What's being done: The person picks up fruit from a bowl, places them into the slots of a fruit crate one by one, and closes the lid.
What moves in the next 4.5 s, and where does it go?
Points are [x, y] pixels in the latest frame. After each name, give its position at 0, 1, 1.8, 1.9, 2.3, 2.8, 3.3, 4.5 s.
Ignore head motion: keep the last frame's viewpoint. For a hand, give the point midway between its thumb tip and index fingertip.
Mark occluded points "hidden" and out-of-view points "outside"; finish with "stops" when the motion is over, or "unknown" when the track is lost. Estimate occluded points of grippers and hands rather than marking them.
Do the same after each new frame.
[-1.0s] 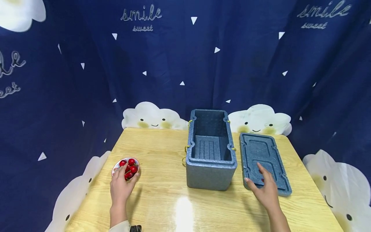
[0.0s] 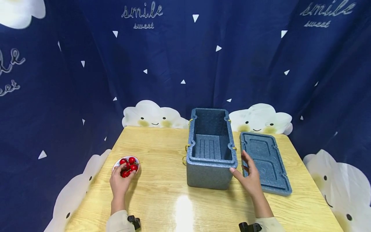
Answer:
red cherry: [128, 173] [127, 172] [130, 170] [130, 169] [132, 167] [143, 161] [157, 152] [179, 131]
left hand: [132, 168] [135, 168] [132, 170] [132, 170] [134, 167] [145, 162] [159, 153] [181, 132]
right hand: [239, 159] [229, 153] [229, 153] unknown

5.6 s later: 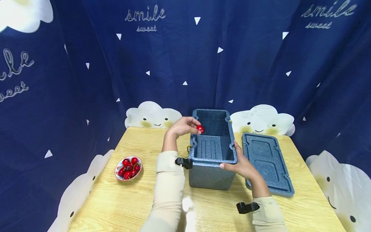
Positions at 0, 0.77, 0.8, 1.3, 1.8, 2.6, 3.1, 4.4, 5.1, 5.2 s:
red cherry: [200, 129] [212, 130] [212, 130] [215, 132] [209, 145] stops
left hand: [201, 129] [214, 130] [214, 130] [214, 131] [213, 130] [194, 140] [182, 147] [151, 161] [140, 167] [139, 167]

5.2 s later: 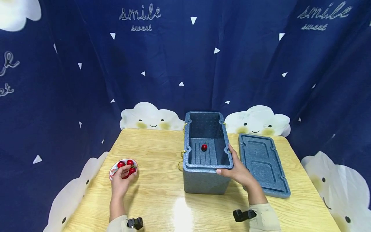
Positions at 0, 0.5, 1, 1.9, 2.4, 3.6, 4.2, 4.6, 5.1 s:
red cherry: [121, 165] [121, 165] [121, 165] [122, 165] [122, 164] [121, 162] [123, 160] [134, 153] [146, 146]
left hand: [135, 169] [135, 169] [127, 168] [122, 163] [123, 164] [122, 162] [125, 160] [135, 153] [147, 146]

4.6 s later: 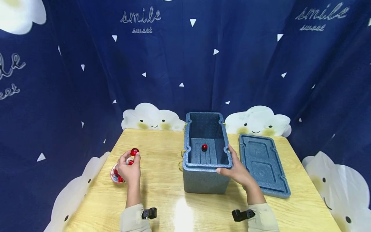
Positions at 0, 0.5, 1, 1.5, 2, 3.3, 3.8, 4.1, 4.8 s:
red cherry: [134, 152] [147, 146] [156, 139] [167, 130] [175, 120] [202, 118] [207, 124] [207, 126] [202, 162]
left hand: [136, 152] [148, 145] [158, 139] [169, 130] [177, 120] [203, 117] [209, 124] stops

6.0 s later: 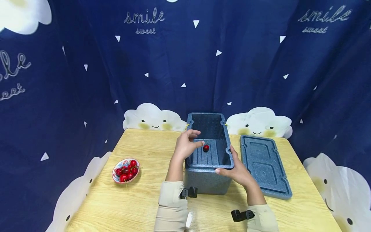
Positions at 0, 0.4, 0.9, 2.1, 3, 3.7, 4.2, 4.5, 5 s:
left hand: [204, 137] [196, 141] [185, 144] [153, 158] [134, 163] stops

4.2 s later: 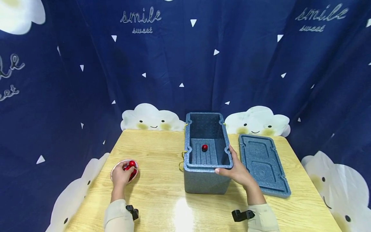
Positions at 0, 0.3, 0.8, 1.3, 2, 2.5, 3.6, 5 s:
red cherry: [132, 164] [132, 164] [132, 164] [129, 164] [132, 162] [145, 158] [165, 141] [187, 122]
left hand: [133, 164] [134, 164] [134, 164] [130, 164] [134, 162] [147, 157] [168, 141] [189, 122]

